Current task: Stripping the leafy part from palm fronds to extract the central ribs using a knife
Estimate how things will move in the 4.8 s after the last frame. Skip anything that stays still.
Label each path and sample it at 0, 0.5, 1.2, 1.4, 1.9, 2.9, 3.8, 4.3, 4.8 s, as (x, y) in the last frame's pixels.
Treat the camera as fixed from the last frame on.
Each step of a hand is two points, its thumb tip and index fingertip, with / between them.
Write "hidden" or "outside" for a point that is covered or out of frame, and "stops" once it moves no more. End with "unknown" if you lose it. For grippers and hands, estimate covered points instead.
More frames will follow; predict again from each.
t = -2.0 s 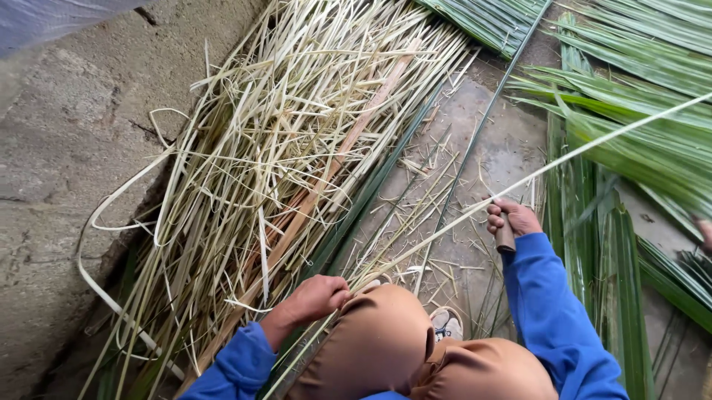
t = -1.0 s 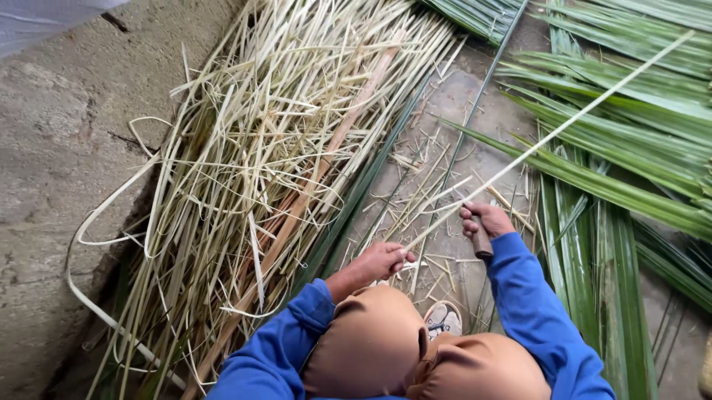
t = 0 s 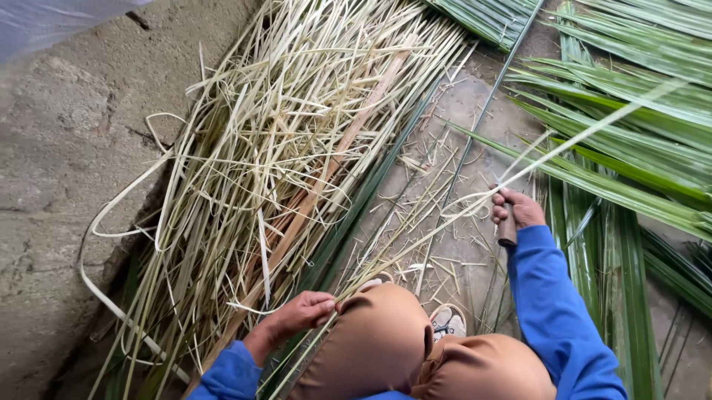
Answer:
wooden-handled knife: (505, 217) (475, 230) (482, 227) (490, 222) (509, 220) (477, 231) (519, 214) (622, 177) hidden
long pale palm rib: (487, 197) (497, 169) (493, 176) (485, 191) (482, 207) (489, 174) (457, 222) (473, 229) (446, 263)
long curled pale shaving: hidden hidden hidden hidden hidden hidden hidden (569, 163) (628, 205)
left hand: (334, 304)/(338, 316) (428, 220)/(434, 223) (411, 244)/(415, 253) (392, 264)/(395, 272) (354, 297)/(355, 306) (439, 220)/(442, 228) (387, 275)/(387, 282) (385, 280)/(383, 287) (376, 279)/(371, 282)
right hand: (504, 188)/(492, 186) (468, 199)/(465, 196) (480, 194)/(477, 196) (486, 192)/(485, 193) (510, 190)/(502, 188) (468, 199)/(467, 196) (519, 184)/(507, 179) (630, 141)/(611, 133) (437, 388)/(429, 389)

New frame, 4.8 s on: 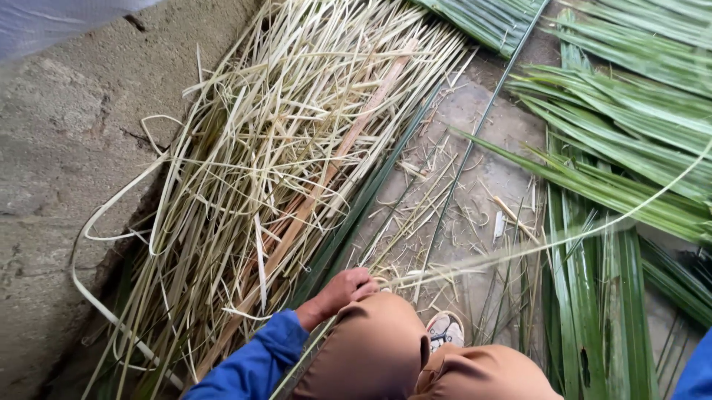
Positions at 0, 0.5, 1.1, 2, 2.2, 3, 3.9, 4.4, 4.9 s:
wooden-handled knife: hidden hidden (631, 264) hidden hidden hidden (472, 290) (540, 274) (523, 276)
long pale palm rib: (445, 272) (430, 192) (409, 170) (409, 170) (409, 170) (409, 170) (404, 197) (400, 195) (392, 180)
long curled pale shaving: (629, 214) (600, 225) (520, 290) (496, 252) (492, 254) (491, 248) (451, 264) (547, 202) (559, 215)
left hand: (375, 287)/(370, 290) (384, 239)/(379, 225) (551, 241)/(556, 257) (391, 270)/(389, 261) (413, 281)/(417, 277) (364, 270)/(356, 256) (364, 268)/(358, 250) (356, 272)/(358, 253) (345, 259)/(345, 250)
right hand: outside (472, 370)/(456, 372) (619, 254)/(582, 221) unknown

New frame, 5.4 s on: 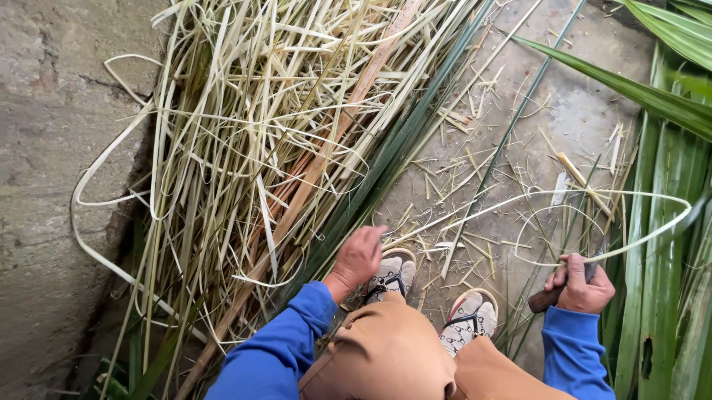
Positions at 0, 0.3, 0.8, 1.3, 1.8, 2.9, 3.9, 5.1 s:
wooden-handled knife: (567, 284) (564, 278) (556, 270) (547, 265) (542, 268) (558, 274) (511, 272) (482, 247)
long pale palm rib: (412, 156) (411, 152) (425, 137) (425, 137) (438, 104) (440, 94) (443, 121) (443, 121)
long curled pale shaving: (645, 194) (642, 164) (640, 173) (645, 166) (609, 151) (632, 148) (524, 166) (387, 231)
thin dark green palm rib: (523, 104) (523, 104) (523, 104) (523, 104) (523, 104) (523, 104) (523, 104) (537, 119)
bunch of pale shavings: (449, 200) (449, 200) (463, 187) (453, 220) (449, 200) (449, 200) (449, 200) (461, 228)
left hand: (375, 245)/(379, 223) (363, 260)/(366, 239) (446, 198)/(452, 181) (470, 203)/(474, 174) (453, 155)/(431, 125) (475, 110)/(465, 74) (532, 179)/(556, 182) (439, 248)/(427, 250)
right hand: (577, 255)/(566, 258) (564, 252)/(556, 258) (549, 247)/(542, 252) (535, 249)/(531, 255) (529, 257)/(526, 262) (545, 262)/(542, 267) (487, 270)/(495, 273) (469, 253)/(477, 255)

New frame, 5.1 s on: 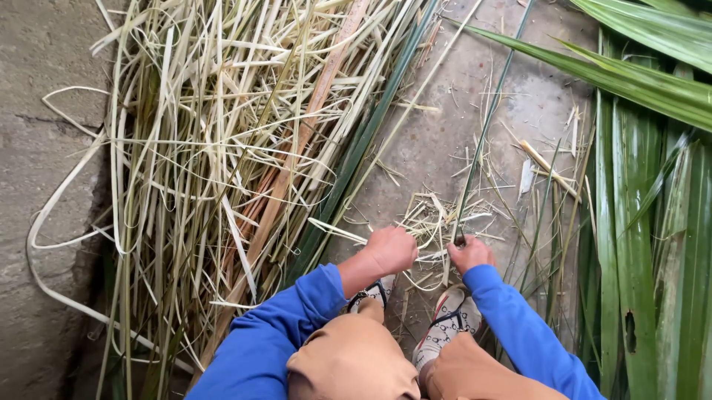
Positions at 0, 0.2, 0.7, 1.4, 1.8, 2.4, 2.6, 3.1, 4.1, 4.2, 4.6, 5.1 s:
wooden-handled knife: (459, 240) (478, 245) (574, 258) hidden hidden (590, 258) (599, 259) (601, 264) (537, 262) (523, 262) (556, 266) (497, 263)
thin dark green palm rib: (491, 109) (500, 109) (566, 111) (572, 140) stops
bunch of pale shavings: (434, 226) (439, 224) (459, 209) (451, 237) (454, 233) (495, 201) (524, 184) (485, 190) (453, 243) (451, 255) (440, 240) (434, 251)
left hand: (413, 251)/(402, 254) (414, 244)/(404, 245) (455, 194)/(447, 199) (432, 249)/(453, 224) (432, 233)/(438, 225) (480, 197)/(485, 192) (512, 176)/(515, 173) (475, 192)/(482, 184) (434, 256)/(440, 227) (427, 272)/(443, 237) (423, 239)/(424, 235) (409, 254)/(412, 248)
right hand: (448, 248)/(456, 249) (462, 254)/(469, 253) (555, 265)/(563, 265) (525, 251)/(570, 233) (552, 252)/(582, 245) (579, 274)/(584, 267) (589, 276)/(590, 271) (591, 279)/(597, 271) (518, 267)/(534, 266) (508, 268)/(525, 264) (536, 268)/(553, 265) (478, 267)/(495, 248)

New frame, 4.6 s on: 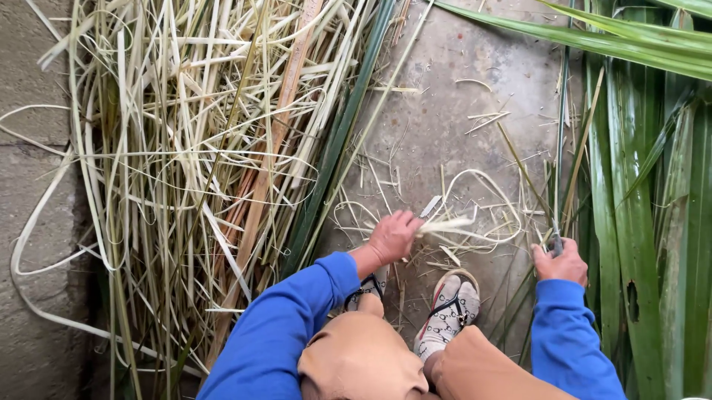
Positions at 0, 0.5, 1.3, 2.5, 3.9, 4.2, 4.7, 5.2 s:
wooden-handled knife: (556, 246) (495, 246) (531, 261) (543, 267) stops
bunch of pale shavings: (434, 228) (429, 239) (437, 267) (471, 262) hidden hidden hidden hidden
handful of short pale scraps: hidden hidden hidden hidden (417, 236) (420, 234) (422, 228) (433, 226)
left hand: (416, 229)/(417, 225) (403, 245)/(406, 239) (405, 268)/(431, 248) (455, 262)/(459, 254) (343, 227)/(341, 222) (408, 257)/(409, 253) (416, 250)/(416, 248) (438, 267)/(440, 263)
right hand: (536, 249)/(553, 244) (475, 253)/(492, 231) (519, 262)/(527, 268) (528, 265)/(535, 273) (521, 264)/(527, 270) (523, 263)/(529, 271) (525, 265)/(530, 272) (527, 268)/(531, 274)

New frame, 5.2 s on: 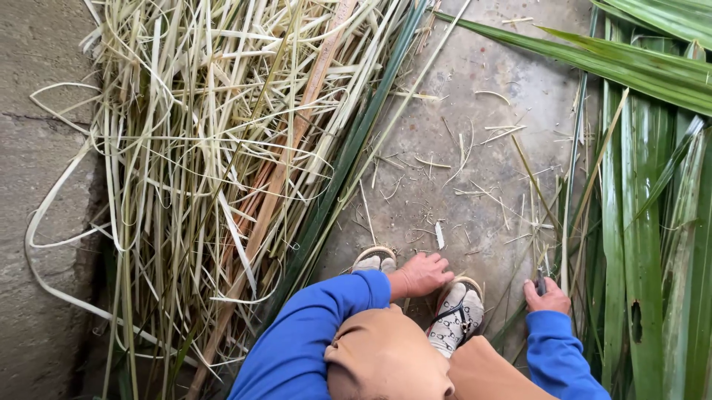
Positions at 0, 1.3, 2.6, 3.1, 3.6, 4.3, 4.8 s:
handful of short pale scraps: (439, 236) (426, 206) (436, 235) (436, 233) (432, 229) (442, 235) (321, 124)
left hand: (442, 277)/(444, 273) (409, 211)/(401, 203) (445, 228)/(455, 193) (452, 220)/(474, 204) (458, 191)/(461, 162) (424, 240)/(434, 240) (329, 127)/(332, 117)

